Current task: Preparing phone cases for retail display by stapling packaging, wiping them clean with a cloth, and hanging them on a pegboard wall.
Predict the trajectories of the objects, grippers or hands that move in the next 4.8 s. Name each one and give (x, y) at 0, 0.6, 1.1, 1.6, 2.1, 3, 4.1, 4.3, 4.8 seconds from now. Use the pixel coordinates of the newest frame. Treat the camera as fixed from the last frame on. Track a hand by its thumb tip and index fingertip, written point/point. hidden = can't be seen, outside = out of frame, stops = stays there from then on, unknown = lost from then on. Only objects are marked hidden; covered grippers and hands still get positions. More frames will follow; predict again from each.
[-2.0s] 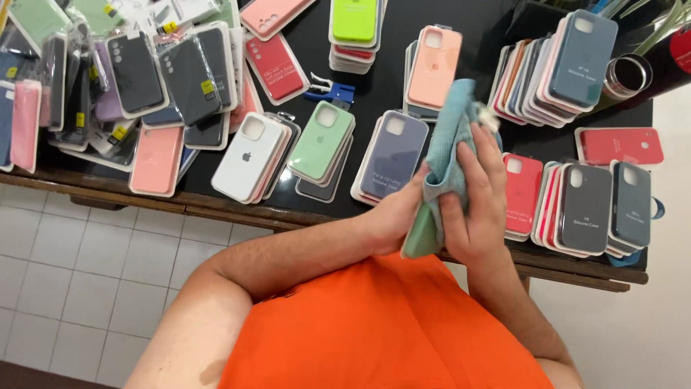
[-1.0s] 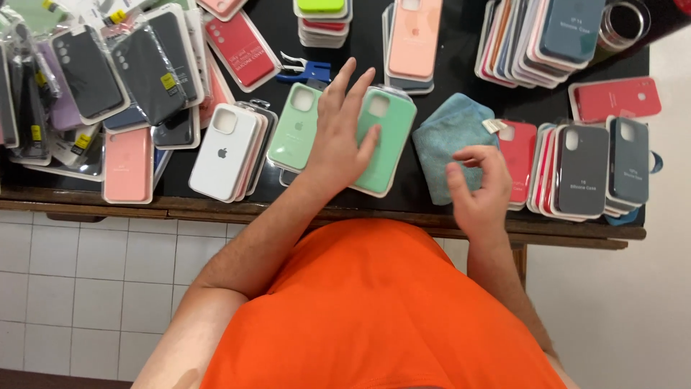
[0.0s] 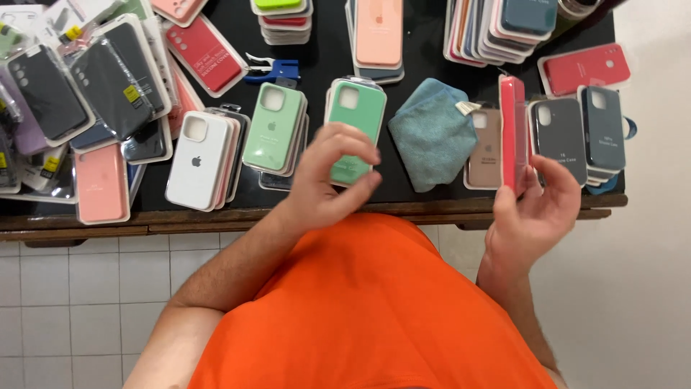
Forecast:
light blue cleaning cloth: (433, 133) (430, 126) (370, 144) (334, 164) (333, 165) (376, 120) (428, 135) stops
red packaged phone case: (512, 135) (341, 167) (331, 137) (317, 96) (329, 134) (344, 178) (353, 126) (351, 135) (340, 125)
left hand: (378, 178)/(378, 152) (302, 122)/(375, 109) (336, 93)/(406, 63) (287, 96)/(378, 56) (279, 100)/(334, 55) (298, 104)/(355, 118) (363, 103)/(348, 56) (362, 108)/(350, 61) (348, 113)/(337, 84)
right hand: (493, 187)/(542, 166) (424, 155)/(431, 130) (356, 208)/(366, 135) (337, 213)/(349, 142) (335, 213)/(340, 132) (407, 127)/(386, 99) (365, 163)/(397, 97) (365, 168)/(401, 99) (461, 168)/(471, 145)

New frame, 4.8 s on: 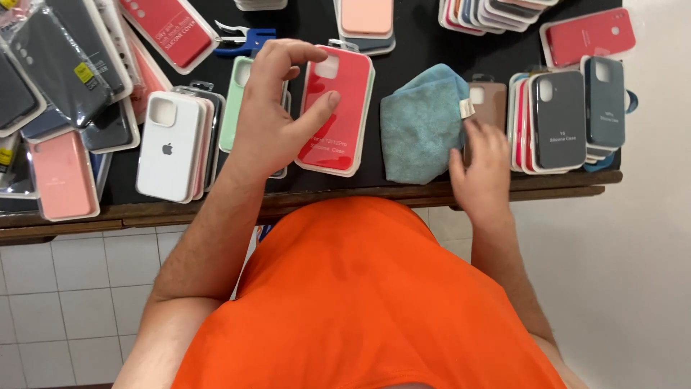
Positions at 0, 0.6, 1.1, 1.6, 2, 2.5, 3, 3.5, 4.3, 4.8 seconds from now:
light blue cleaning cloth: (423, 124) (423, 124) (423, 124) (432, 121) (486, 143) (338, 164) (406, 139) (405, 150) stops
tan packaged phone case: (487, 117) (487, 131) (399, 129) (359, 127) (368, 113) (369, 73) (375, 110) (342, 104) (373, 127) (390, 182)
left hand: (334, 93)/(319, 59) (337, 113)/(331, 86) (413, 195)/(416, 109) (364, 178)/(383, 91) (356, 131)/(403, 99) (369, 142)/(408, 137) (415, 181)/(415, 159) (339, 134)/(329, 79) (369, 156)/(363, 106) (373, 178)/(416, 156)
right hand: (455, 147)/(466, 121) (464, 166)/(479, 152) (412, 203)/(455, 158) (421, 156)/(426, 129) (497, 164)/(518, 120) (362, 197)/(379, 118) (418, 158)/(431, 128) (455, 138)/(456, 113) (408, 161)/(407, 164) (412, 176)/(429, 141)

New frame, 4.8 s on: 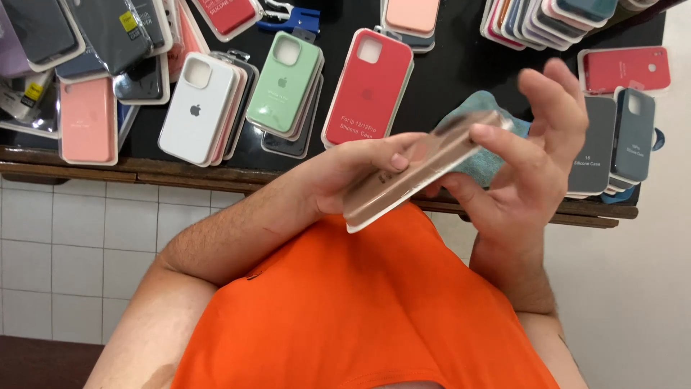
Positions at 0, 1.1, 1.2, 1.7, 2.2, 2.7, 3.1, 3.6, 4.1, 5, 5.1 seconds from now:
tan packaged phone case: (423, 171) (433, 169) (433, 168) (426, 153) (423, 123) (433, 126) (435, 127) (428, 134) (419, 142) (410, 110) (409, 104)
left hand: (405, 165)/(447, 153) (405, 149)/(419, 137) (404, 147)/(419, 136) (392, 162)/(407, 142) (400, 147)/(408, 92) (380, 115)/(407, 119) (382, 120)/(409, 110) (390, 128)/(404, 98) (393, 134)/(394, 107) (365, 94)/(370, 97) (365, 80)/(368, 64)
right hand: (447, 166)/(471, 133) (470, 142)/(483, 138) (472, 141)/(482, 137) (461, 149)/(468, 152) (504, 151)/(518, 134) (472, 142)/(467, 131) (473, 138)/(468, 132) (462, 143)/(460, 137) (451, 144)/(446, 141) (433, 156)/(481, 86) (430, 144)/(497, 64)

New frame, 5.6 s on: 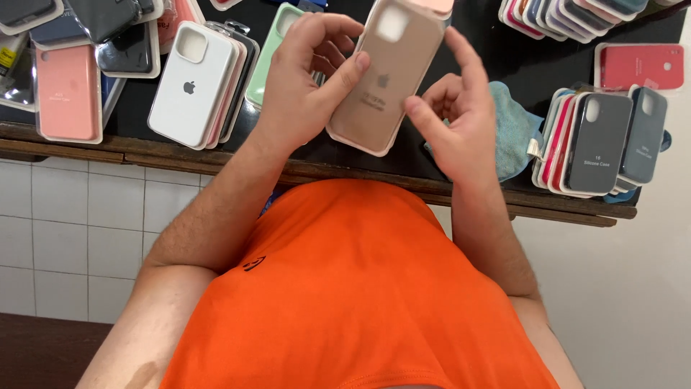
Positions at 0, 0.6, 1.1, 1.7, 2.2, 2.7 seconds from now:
red packaged phone case: hidden hidden (393, 152) (386, 161) (387, 163) (374, 158)
tan packaged phone case: (385, 76) (381, 73) (394, 81) (398, 90) (390, 96) (392, 97)
stack of packaged cases with a purple one: hidden (361, 146) (378, 156) (381, 164) (360, 100) (350, 103)
left hand: (363, 55)/(361, 32) (340, 66)/(357, 47) (360, 83)/(355, 64) (374, 95)/(365, 73) (356, 95)/(353, 77) (358, 97)/(346, 66)
right hand: (411, 99)/(452, 34) (418, 121)/(418, 77) (427, 120)/(422, 76) (419, 124)/(422, 81) (404, 134)/(420, 77) (416, 131)/(418, 83)

